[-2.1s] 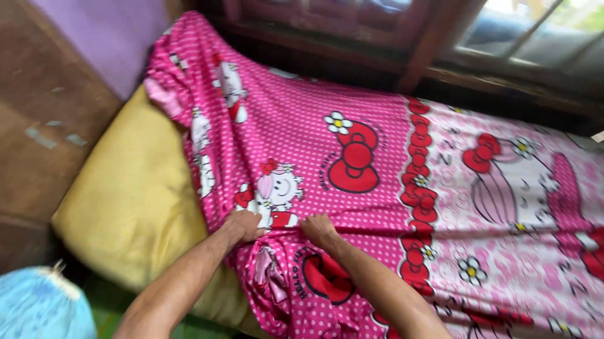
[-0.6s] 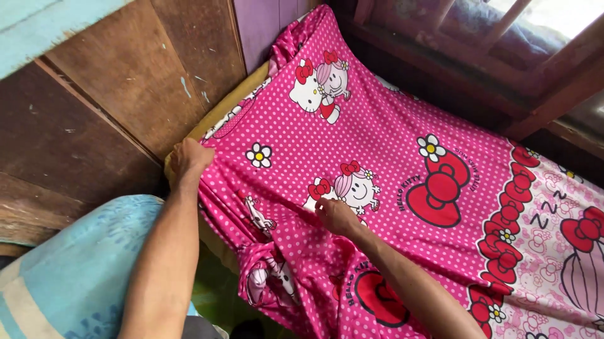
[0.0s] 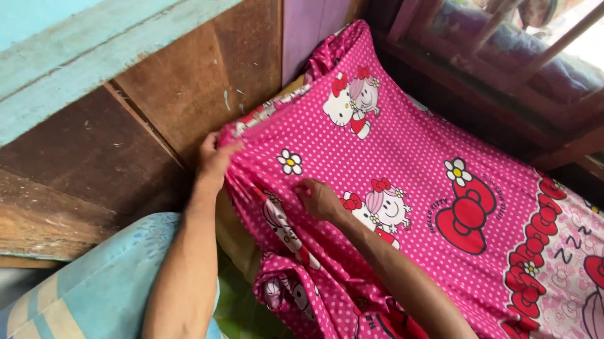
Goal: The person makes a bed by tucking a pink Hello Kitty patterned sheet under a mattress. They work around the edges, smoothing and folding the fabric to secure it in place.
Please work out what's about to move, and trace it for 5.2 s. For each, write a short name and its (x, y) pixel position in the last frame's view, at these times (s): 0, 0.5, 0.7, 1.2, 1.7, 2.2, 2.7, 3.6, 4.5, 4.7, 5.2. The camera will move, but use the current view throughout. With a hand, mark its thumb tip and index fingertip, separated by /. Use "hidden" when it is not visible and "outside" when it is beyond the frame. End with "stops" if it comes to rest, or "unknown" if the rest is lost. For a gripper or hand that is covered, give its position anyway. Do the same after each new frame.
pink Hello Kitty sheet: (458, 235) (436, 214) (441, 211) (440, 173) (439, 159) (431, 141) (430, 144) (433, 152) (429, 144) (429, 150) (426, 152)
left hand: (246, 142)/(232, 135) (259, 146)/(262, 154) (271, 177)/(275, 170) (295, 150)/(290, 149) (309, 130)/(304, 137) (294, 101)/(275, 96) (256, 90)/(264, 79) (286, 104)/(273, 116) (300, 103)/(295, 121) (297, 107)/(292, 124) (289, 120)/(287, 125)
right hand: (293, 194)/(294, 190) (298, 177)/(294, 178) (305, 135)/(302, 130) (306, 92)/(325, 75) (297, 67)/(300, 78) (307, 53)/(308, 58) (299, 94)/(291, 82) (288, 89)/(294, 88) (308, 83)/(309, 82) (305, 92)/(300, 94) (286, 97)/(289, 87)

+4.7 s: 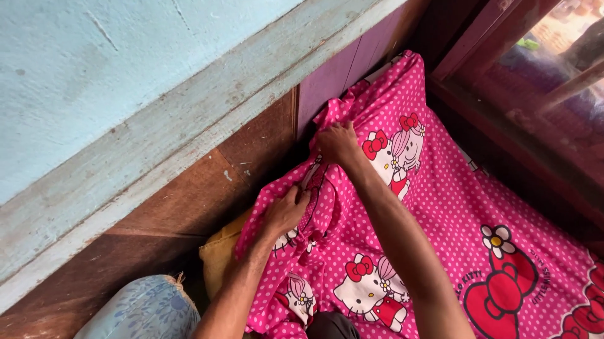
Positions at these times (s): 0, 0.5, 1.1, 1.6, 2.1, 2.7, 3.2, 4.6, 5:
pink Hello Kitty sheet: (462, 264) (458, 260) (471, 262) (480, 252) (478, 251) (483, 261) (437, 281) (423, 330) (421, 336)
yellow foam mattress: (219, 254) (219, 254) (244, 251) (283, 225) (277, 207) (267, 211) outside hidden hidden
left hand: (309, 193)/(303, 200) (300, 198)/(298, 197) (315, 213)/(307, 217) (333, 149)/(330, 152) (323, 159)/(315, 156) (319, 182)/(315, 162) (253, 240)/(220, 223) (208, 244)/(206, 244) (207, 240)/(209, 240)
right hand: (323, 151)/(318, 150) (302, 153)/(307, 141) (316, 197)/(323, 199) (337, 204)/(342, 211) (337, 208)/(343, 212) (329, 202)/(336, 206) (286, 179)/(294, 184) (280, 255)/(270, 226) (259, 260)/(255, 223)

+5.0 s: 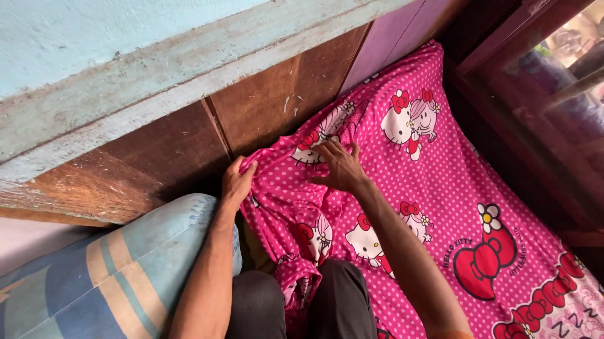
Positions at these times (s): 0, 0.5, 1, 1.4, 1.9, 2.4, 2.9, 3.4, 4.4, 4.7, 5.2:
pink Hello Kitty sheet: (458, 250) (455, 254) (463, 253) (456, 244) (432, 228) (468, 235) (504, 295) (350, 326) (350, 326) (350, 326) outside
blue striped bolster pillow: (94, 292) (94, 292) (94, 292) (94, 292) (94, 292) (94, 292) (94, 292) outside outside outside (31, 332)
left hand: (254, 162)/(253, 165) (247, 177)/(242, 181) (240, 189)/(241, 195) (235, 199)/(231, 200) (255, 183)/(239, 168) (269, 197)/(246, 174) (267, 207)/(240, 183) (245, 267)/(240, 234) outside/(81, 310) (96, 337)/(87, 305) (263, 288)/(286, 249)
right hand: (310, 182)/(312, 148) (303, 211)/(302, 178) (292, 206)/(294, 168) (270, 192)/(275, 164) (258, 188)/(265, 152) (270, 182)/(279, 159) (278, 202)/(281, 173) (209, 263)/(219, 245) (67, 330)/(96, 271) (83, 319)/(117, 259) (291, 265)/(295, 250)

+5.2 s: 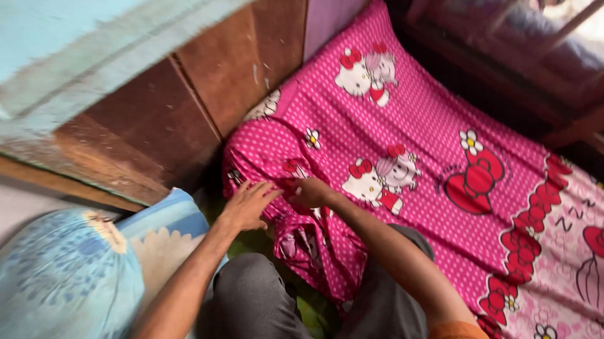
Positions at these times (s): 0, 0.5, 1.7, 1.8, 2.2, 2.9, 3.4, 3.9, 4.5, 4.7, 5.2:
pink Hello Kitty sheet: (462, 212) (425, 183) (511, 259) (517, 275) (521, 277) (543, 257) outside (596, 182) (593, 159) (592, 160) (588, 164)
left hand: (266, 230)/(279, 192) (279, 222)/(283, 220) (367, 272)/(374, 260) (379, 276)/(381, 270) (411, 294)/(433, 285) (428, 288)/(428, 281) (548, 208)/(537, 202) (531, 140)/(525, 141) (526, 133)/(516, 133) (519, 138)/(511, 133) (526, 126)/(518, 128)
right hand: (287, 206)/(290, 195) (299, 220)/(298, 209) (401, 275)/(413, 257) (421, 298)/(432, 282) outside (467, 312)/(466, 305) (591, 242)/(590, 234) (581, 172)/(583, 170) (559, 157)/(558, 153) (563, 152)/(559, 155) (554, 157)/(552, 162)

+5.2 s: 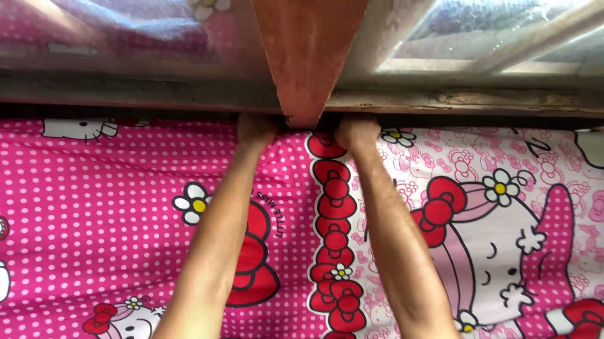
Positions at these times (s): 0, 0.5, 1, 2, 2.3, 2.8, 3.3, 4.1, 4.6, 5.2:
pink Hello Kitty sheet: (321, 250) (321, 255) (314, 260) (289, 249) (295, 248) (338, 264) (365, 263) (381, 269) (412, 305) (349, 332)
left hand: (277, 112)/(274, 113) (234, 122)/(234, 122) (234, 129)/(231, 127) (190, 132)/(177, 123) (195, 129)/(187, 124) (344, 190)/(346, 163) (404, 133)/(388, 138) (422, 147)/(402, 144) (399, 255)/(402, 222) outside/(262, 336)
right hand: (343, 128)/(347, 129) (345, 129)/(352, 132) (344, 126)/(348, 130) (239, 128)/(254, 136) (231, 142)/(232, 128) (375, 181)/(367, 165) (429, 139)/(429, 137) (431, 136)/(431, 139) (426, 222)/(448, 198) outside

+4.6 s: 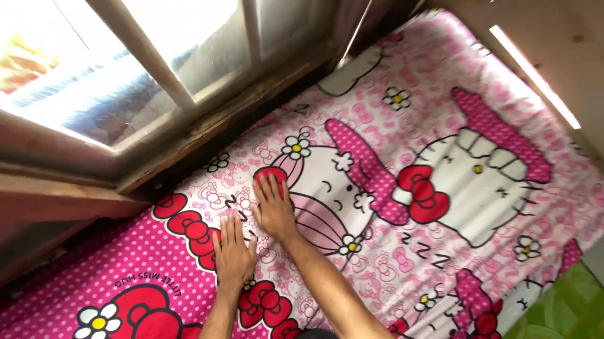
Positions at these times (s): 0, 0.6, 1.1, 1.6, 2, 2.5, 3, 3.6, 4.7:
pink Hello Kitty sheet: (283, 264) (272, 318) outside outside outside (394, 304) outside outside (472, 332)
left hand: (254, 239)/(238, 217) outside outside outside outside (528, 309)/(521, 285) (535, 283)/(532, 283) (566, 300)/(561, 291) (601, 282)/outside
right hand: (251, 205)/(252, 181) outside outside outside outside (555, 293)/(543, 274) (542, 270)/(539, 266) (572, 286)/(568, 276) (602, 262)/(597, 258)

